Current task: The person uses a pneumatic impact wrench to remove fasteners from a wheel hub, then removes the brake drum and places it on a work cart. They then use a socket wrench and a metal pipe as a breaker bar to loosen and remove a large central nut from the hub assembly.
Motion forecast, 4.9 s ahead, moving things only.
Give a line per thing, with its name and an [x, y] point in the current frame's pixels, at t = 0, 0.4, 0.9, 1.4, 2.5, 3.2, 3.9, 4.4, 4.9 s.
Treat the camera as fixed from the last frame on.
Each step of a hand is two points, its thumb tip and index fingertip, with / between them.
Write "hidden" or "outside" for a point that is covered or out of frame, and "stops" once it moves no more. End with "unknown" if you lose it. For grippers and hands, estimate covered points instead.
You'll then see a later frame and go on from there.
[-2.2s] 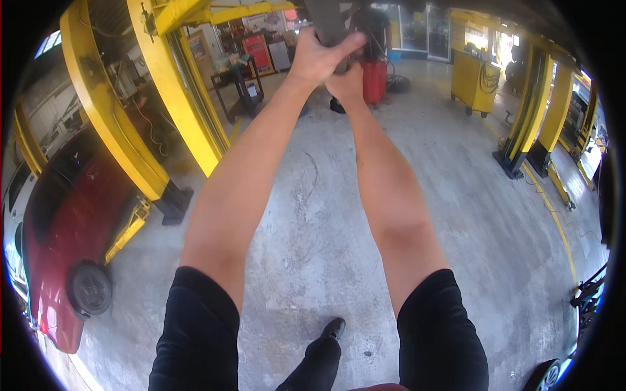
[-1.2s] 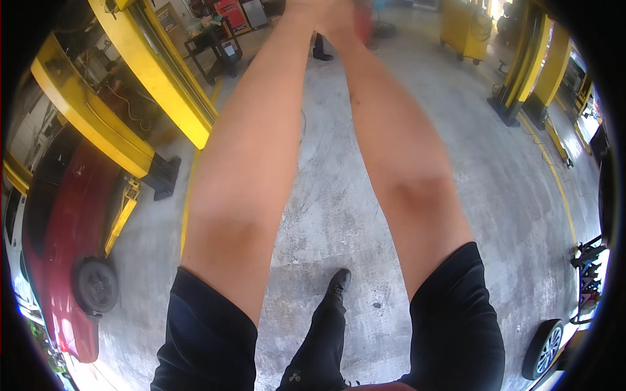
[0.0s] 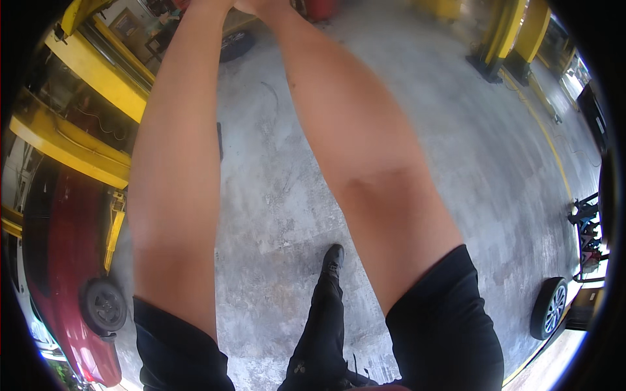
left hand: outside outside outside [284, 34]/[280, 41] unknown
right hand: outside [220, 9]/outside [220, 24]/[254, 13] [251, 107]/[282, 93] [336, 258]/[345, 245] [389, 348]/[394, 346] outside outside unknown

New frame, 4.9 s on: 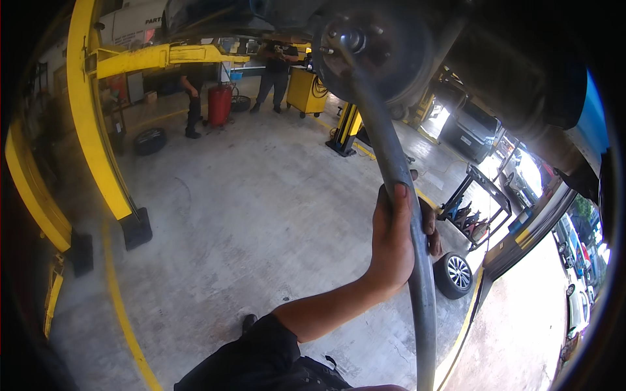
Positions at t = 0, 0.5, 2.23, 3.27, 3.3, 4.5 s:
long gray metal pipe: [405, 210] [389, 241] [319, 315] [471, 375] [477, 370] [511, 334]
chrome socket wrench handle: [346, 57] [328, 59] [257, 143] [508, 298] [510, 295] [523, 250]
large steel socket: [350, 41] [336, 42] [282, 94] [530, 275] [531, 272] [529, 226]
left hand: [398, 183]/[413, 176] [344, 77]/[363, 89] [261, 84]/[284, 100] [533, 266]/[527, 281] [535, 264]/[529, 278] [531, 225]/[527, 228]
right hand: outside outside outside outside outside [510, 329]/[508, 332]

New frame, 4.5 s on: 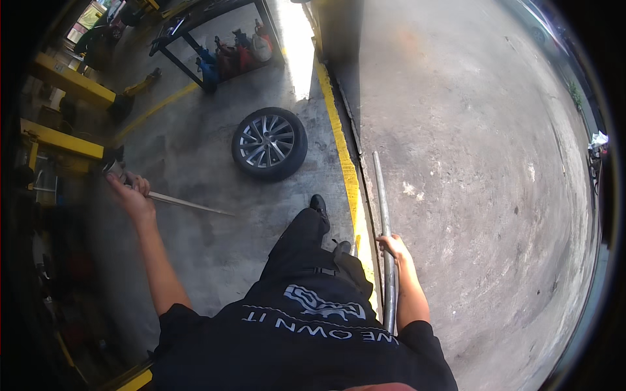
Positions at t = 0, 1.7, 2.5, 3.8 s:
long gray metal pipe: [387, 244] [331, 32] [323, 26] hidden
chrome socket wrench handle: [174, 200] [225, 27] [236, 11] [244, 5]
large steel socket: [114, 170] [190, 19] [203, 1] [144, 32]
left hand: [107, 177]/[122, 168] [188, 14]/[191, 24] outside/[204, 7] [135, 30]/[140, 33]
right hand: [377, 240]/[381, 240] [335, 28]/[330, 28] [330, 22]/[325, 19] outside/[252, 0]

